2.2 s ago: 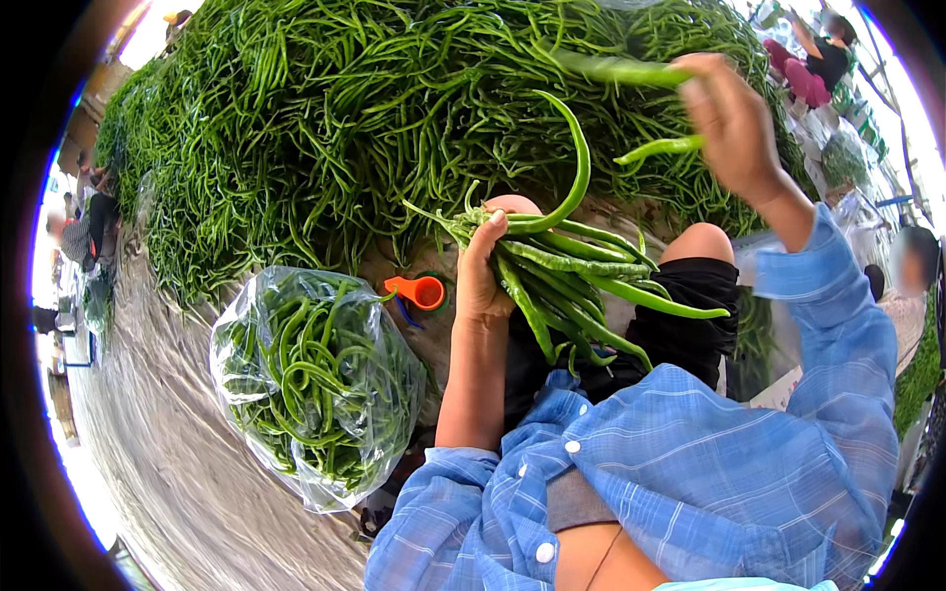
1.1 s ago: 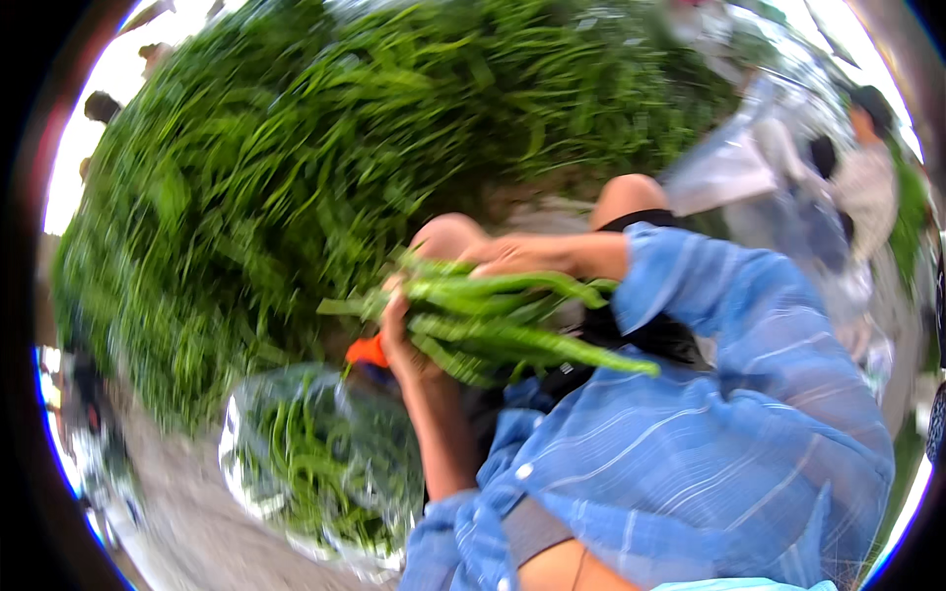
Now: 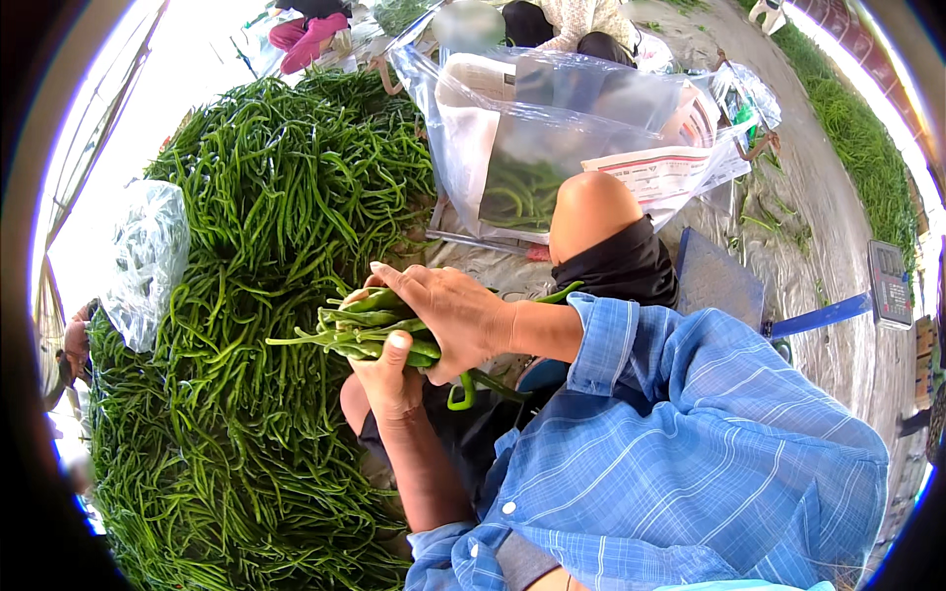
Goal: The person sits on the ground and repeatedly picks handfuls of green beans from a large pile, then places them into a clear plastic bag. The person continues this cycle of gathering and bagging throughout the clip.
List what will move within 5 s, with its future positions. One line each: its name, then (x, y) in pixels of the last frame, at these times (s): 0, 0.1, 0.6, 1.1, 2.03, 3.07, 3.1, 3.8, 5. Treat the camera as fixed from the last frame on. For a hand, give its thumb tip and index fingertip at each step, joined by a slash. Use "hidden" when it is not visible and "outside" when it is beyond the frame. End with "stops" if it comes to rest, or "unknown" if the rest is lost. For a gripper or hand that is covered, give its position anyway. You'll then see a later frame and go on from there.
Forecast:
bunch of long green pods: (384, 328) (360, 325) (367, 37) (579, 73) (541, 173) (592, 181) (591, 180) (568, 187) (568, 187)
left hand: (397, 333)/(366, 289) (395, 312)/(354, 281) outside (631, 76)/(641, 69) (572, 186)/(570, 184) (616, 242)/(642, 227) (612, 240)/(643, 221) (570, 255)/(599, 231) (587, 245)/(596, 226)
right hand: (432, 368)/(380, 259) (415, 372)/(365, 251) (555, 52)/(548, 17) (607, 160)/(648, 186) (656, 223)/(669, 207) (670, 227)/(669, 214) (670, 229)/(669, 215) (667, 225)/(670, 207) (663, 224)/(668, 200)

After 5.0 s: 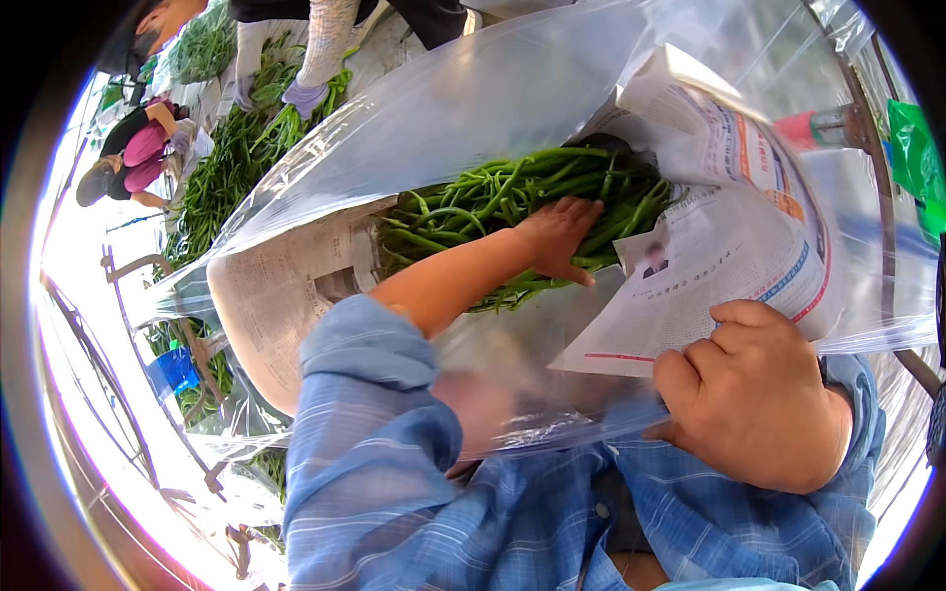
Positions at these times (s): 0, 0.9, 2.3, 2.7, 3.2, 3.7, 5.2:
left hand: (591, 268)/(594, 216) (553, 258)/(556, 250) outside (617, 581)/(618, 585) (605, 490)/(612, 481) (600, 450)/(608, 439) (412, 550)/(404, 545)
right hand: (684, 437)/(700, 389) (676, 430)/(696, 382) (656, 135)/(662, 107) (674, 13)/outside (437, 438)/(420, 425) (595, 376)/(603, 365) (435, 500)/(430, 493)

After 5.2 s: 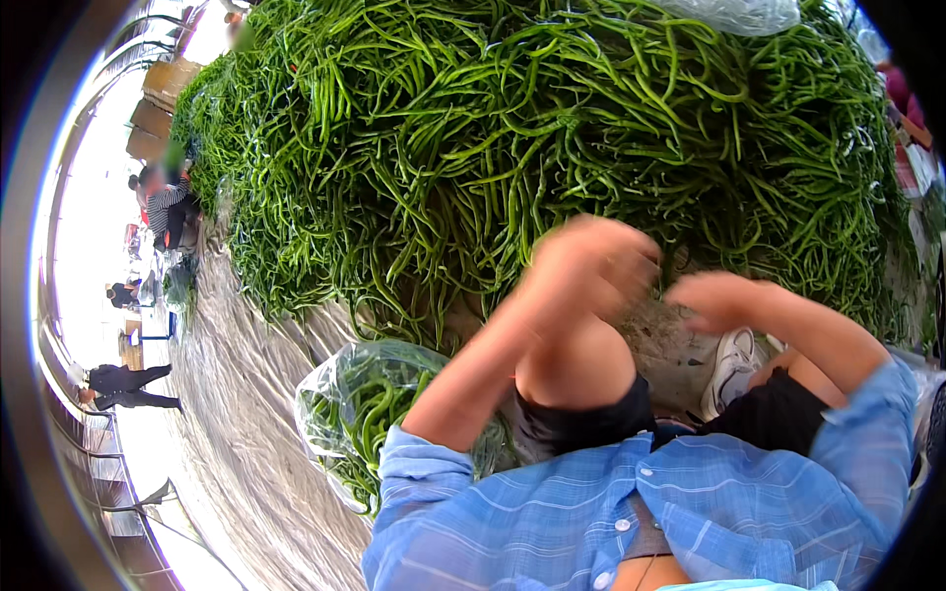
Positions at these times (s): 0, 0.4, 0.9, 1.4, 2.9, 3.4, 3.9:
bunch of long green pods: hidden hidden hidden hidden hidden (504, 222) (452, 220)
left hand: (633, 265)/(641, 248) (507, 209)/(502, 192) (472, 159)/(468, 156) (524, 198)/(492, 194) (527, 202)/(489, 195) (525, 210)/(488, 191) (467, 201)/(450, 178)
right hand: (685, 329)/(673, 306) (735, 326)/(721, 283) (752, 323)/(727, 273) (759, 333)/(733, 287) (752, 323)/(726, 278) (754, 326)/(729, 282) (775, 336)/(754, 279)

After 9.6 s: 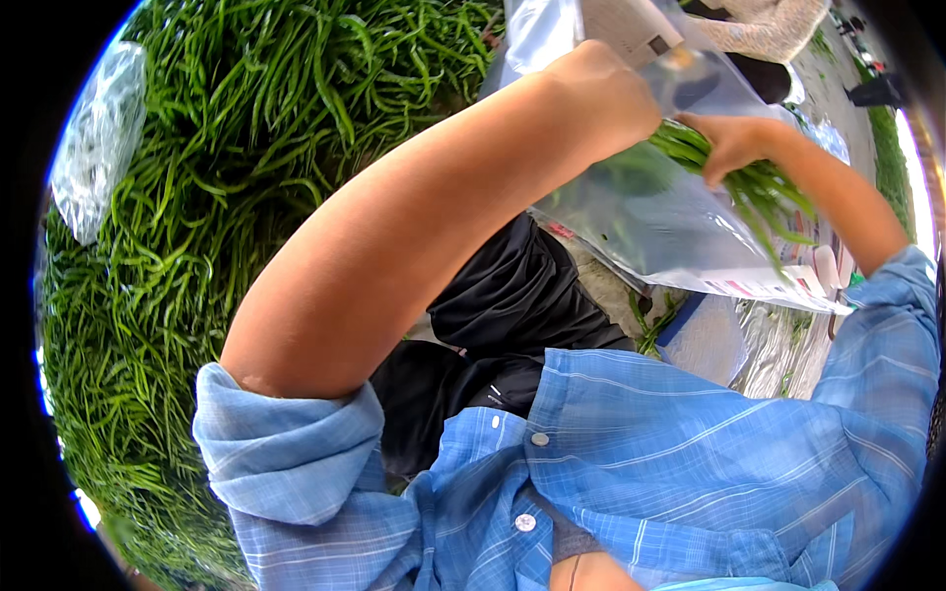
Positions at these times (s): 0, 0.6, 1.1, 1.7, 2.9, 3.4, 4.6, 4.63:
bunch of long green pods: (732, 174) (627, 235) (620, 241) hidden (559, 212) (578, 206) (581, 211) (584, 211)
left hand: (594, 134)/(601, 131) (588, 136)/(602, 129) (612, 130)/(617, 129) (610, 134)/(607, 140) (334, 254)/(329, 217) (349, 440)/(330, 431) (360, 409)/(336, 394) (360, 409)/(336, 393)
right hand: (713, 187)/(674, 131) (588, 221)/(571, 190) (583, 215)/(559, 181) (577, 218)/(551, 184) (558, 218)/(548, 187) (573, 227)/(564, 201) (545, 192)/(551, 178) (547, 192)/(552, 172)

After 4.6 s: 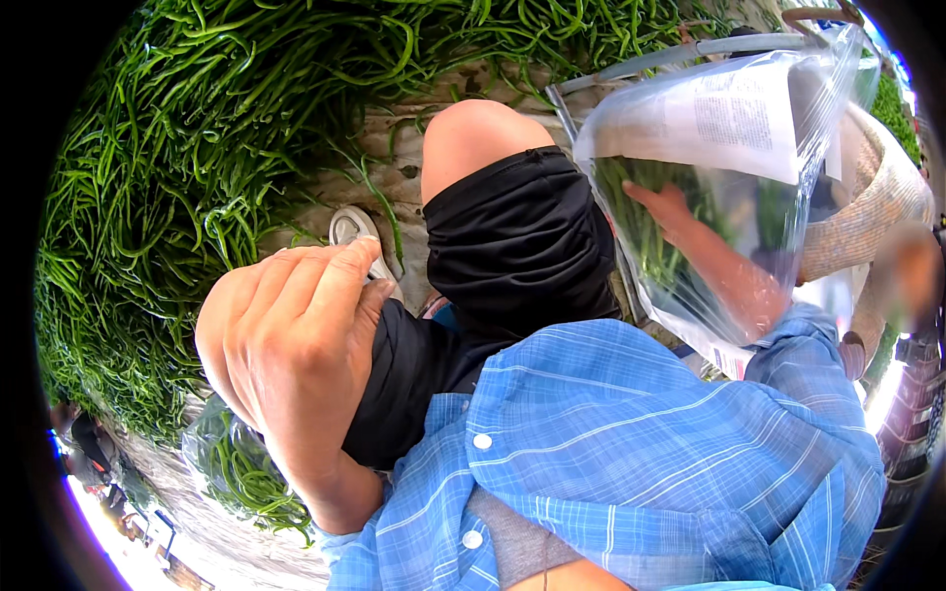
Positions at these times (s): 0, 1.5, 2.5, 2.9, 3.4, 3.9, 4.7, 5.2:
right hand: (628, 186)/(639, 174) (636, 216)/(642, 196) (628, 194)/(633, 184) (636, 205)/(645, 189) (640, 195)/(653, 179) (637, 204)/(641, 197) (649, 199)/(654, 191) (655, 197)/(652, 186)

